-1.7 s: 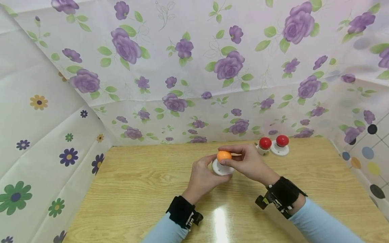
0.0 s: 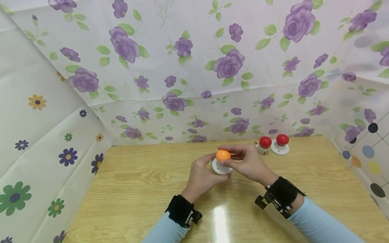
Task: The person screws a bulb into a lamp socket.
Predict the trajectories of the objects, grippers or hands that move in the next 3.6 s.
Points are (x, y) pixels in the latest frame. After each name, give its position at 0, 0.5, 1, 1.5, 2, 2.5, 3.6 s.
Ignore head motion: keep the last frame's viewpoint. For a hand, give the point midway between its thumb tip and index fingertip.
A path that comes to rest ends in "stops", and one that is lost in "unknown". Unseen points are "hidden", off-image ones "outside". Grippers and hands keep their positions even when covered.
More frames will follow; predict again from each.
orange light bulb: (223, 156) (223, 157) (217, 152) (218, 151) (222, 153) (228, 145) (233, 139)
round white lamp socket: (221, 167) (221, 167) (217, 162) (220, 161) (221, 163) (227, 154) (234, 148)
left hand: (223, 162) (222, 164) (217, 161) (219, 161) (220, 162) (214, 158) (208, 158)
right hand: (218, 154) (219, 156) (225, 155) (222, 160) (220, 161) (225, 153) (232, 148)

